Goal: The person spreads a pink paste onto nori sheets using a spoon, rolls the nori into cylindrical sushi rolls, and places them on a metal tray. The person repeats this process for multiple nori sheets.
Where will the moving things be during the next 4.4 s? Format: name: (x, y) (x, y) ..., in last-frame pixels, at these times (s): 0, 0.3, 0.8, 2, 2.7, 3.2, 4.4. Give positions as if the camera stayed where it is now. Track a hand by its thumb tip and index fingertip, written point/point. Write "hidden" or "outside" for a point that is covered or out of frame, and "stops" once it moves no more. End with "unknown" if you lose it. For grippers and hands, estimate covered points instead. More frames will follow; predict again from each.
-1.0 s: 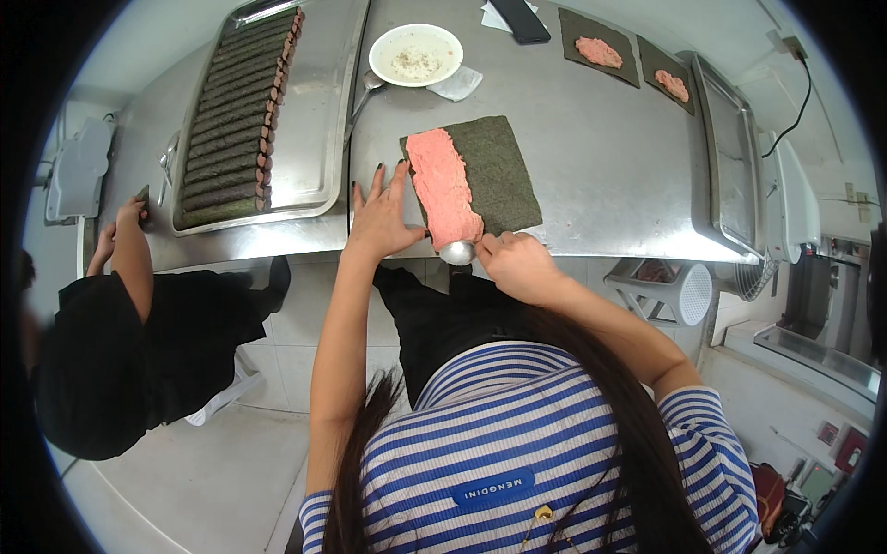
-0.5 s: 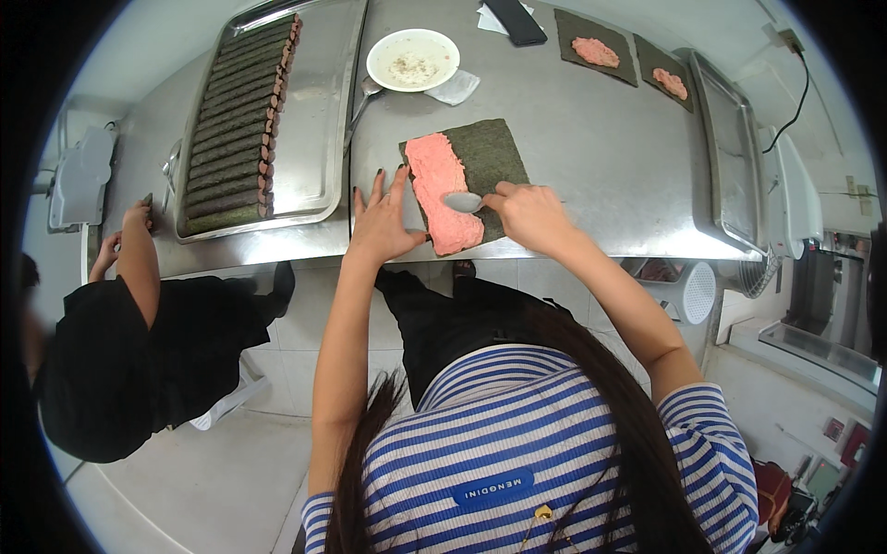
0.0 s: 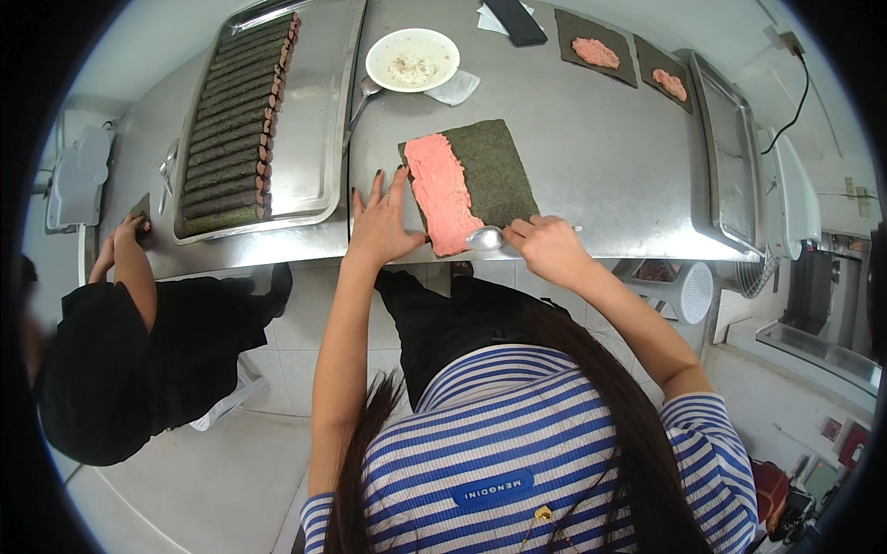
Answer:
metal spoon: (496, 237) (495, 230) (459, 152) (466, 256) (451, 168) (452, 137) (466, 165)
right hand: (523, 246)/(516, 237) (527, 236)/(512, 225) (488, 160)/(477, 152) (499, 257)/(485, 246) (479, 173)/(463, 164) (481, 142)/(468, 137) (490, 171)/(480, 169)

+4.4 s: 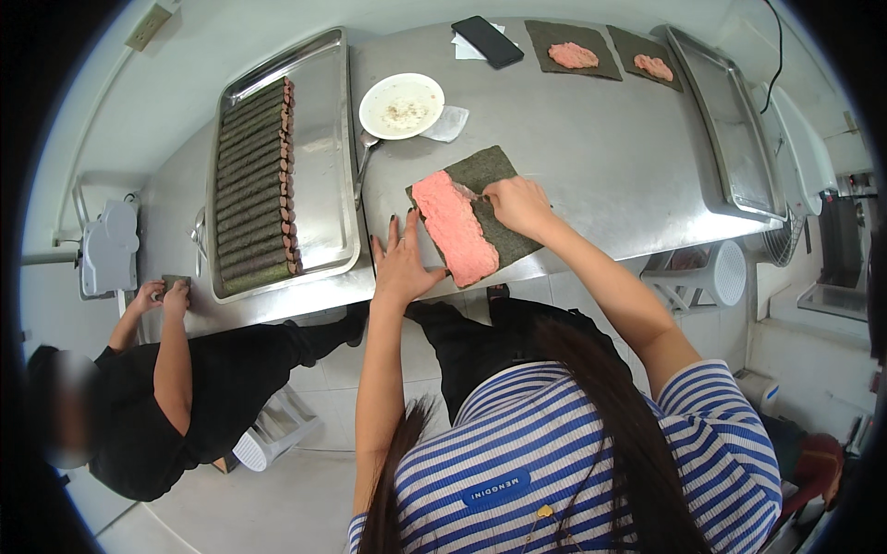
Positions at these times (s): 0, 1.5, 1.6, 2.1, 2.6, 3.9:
metal spoon: (473, 195) (504, 222) (511, 240) (493, 218) (492, 243) (452, 193)
right hand: (496, 197)/(488, 196) (528, 237)/(520, 230) (533, 256)/(526, 248) (516, 240)/(508, 227) (518, 266)/(508, 248) (475, 201)/(469, 192)

